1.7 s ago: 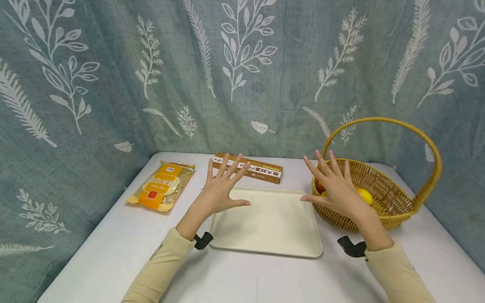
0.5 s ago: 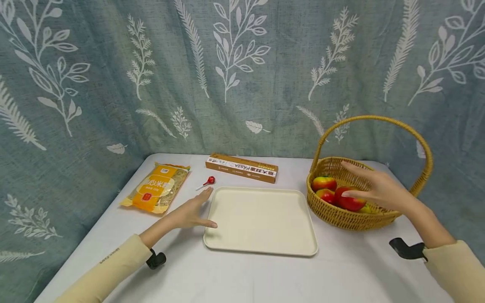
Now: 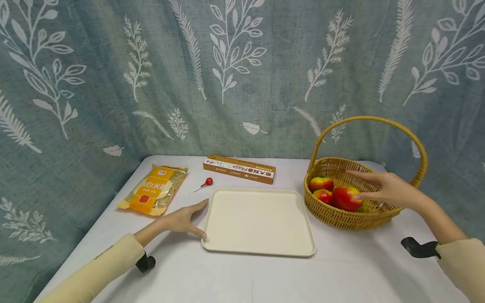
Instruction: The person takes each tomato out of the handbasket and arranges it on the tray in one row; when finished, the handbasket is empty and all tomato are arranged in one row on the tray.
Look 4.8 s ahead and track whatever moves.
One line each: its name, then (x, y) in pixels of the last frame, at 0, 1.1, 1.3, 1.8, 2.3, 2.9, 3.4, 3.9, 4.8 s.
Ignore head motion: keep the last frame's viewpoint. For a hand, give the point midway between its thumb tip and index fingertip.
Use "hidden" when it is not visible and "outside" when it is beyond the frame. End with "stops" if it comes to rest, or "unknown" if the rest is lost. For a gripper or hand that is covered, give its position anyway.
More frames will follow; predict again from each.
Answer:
red and yellow tomato: (347, 198) (347, 198) (346, 198) (346, 198) (352, 191) (323, 189) (299, 183) (271, 184) (234, 192)
right hand: (352, 183) (354, 192) (352, 192) (353, 192) (358, 185) (329, 186) (306, 181) (278, 183) (239, 191)

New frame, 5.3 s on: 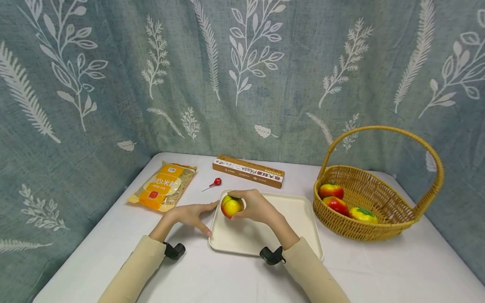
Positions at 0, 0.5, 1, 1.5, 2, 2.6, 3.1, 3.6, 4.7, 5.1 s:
right hand: (236, 204) (233, 207) (235, 204) (236, 204) (237, 205) (237, 205) (239, 206) (240, 206) (250, 202) (260, 196)

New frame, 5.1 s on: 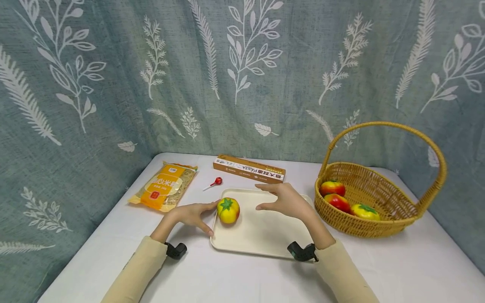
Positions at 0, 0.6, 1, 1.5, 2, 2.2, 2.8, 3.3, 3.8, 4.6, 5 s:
right hand: (260, 195) (284, 183) (304, 175) (317, 174) (322, 170) (323, 172) (325, 172) (330, 175) (336, 170) (337, 178) (333, 180)

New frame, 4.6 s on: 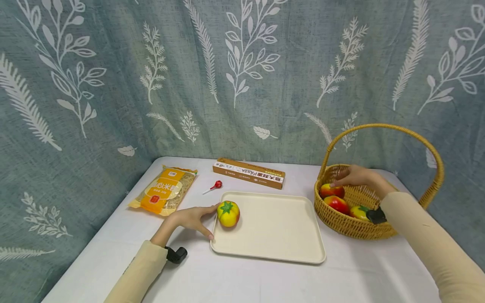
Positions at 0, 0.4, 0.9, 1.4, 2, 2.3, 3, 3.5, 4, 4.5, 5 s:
red and yellow tomato: (332, 192) (332, 192) (332, 192) (334, 190) (337, 182) (338, 180) (341, 175) (337, 173) (321, 176) (293, 180) (269, 197)
right hand: (336, 180) (332, 181) (331, 184) (331, 181) (337, 173) (339, 171) (346, 166) (342, 165) (325, 169) (298, 175) (274, 192)

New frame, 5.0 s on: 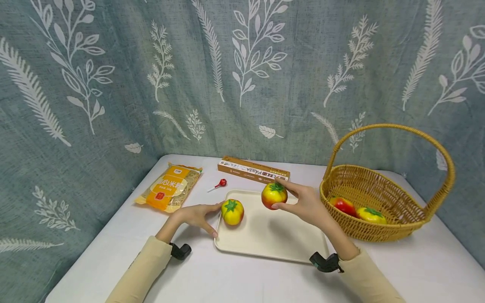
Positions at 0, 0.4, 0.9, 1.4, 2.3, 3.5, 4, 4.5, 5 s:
red and yellow tomato: (274, 196) (263, 209) (257, 214) stops
right hand: (278, 191) (266, 204) (261, 208) (259, 211) (259, 212) (261, 211) (262, 207) (269, 202) (286, 191)

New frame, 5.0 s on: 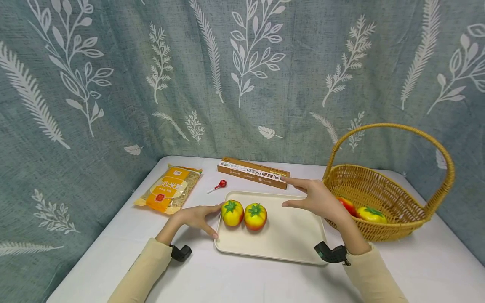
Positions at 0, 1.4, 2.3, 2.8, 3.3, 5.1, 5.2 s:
right hand: (286, 191) (332, 174) (336, 183) (338, 187) (338, 190) (342, 193) (342, 192)

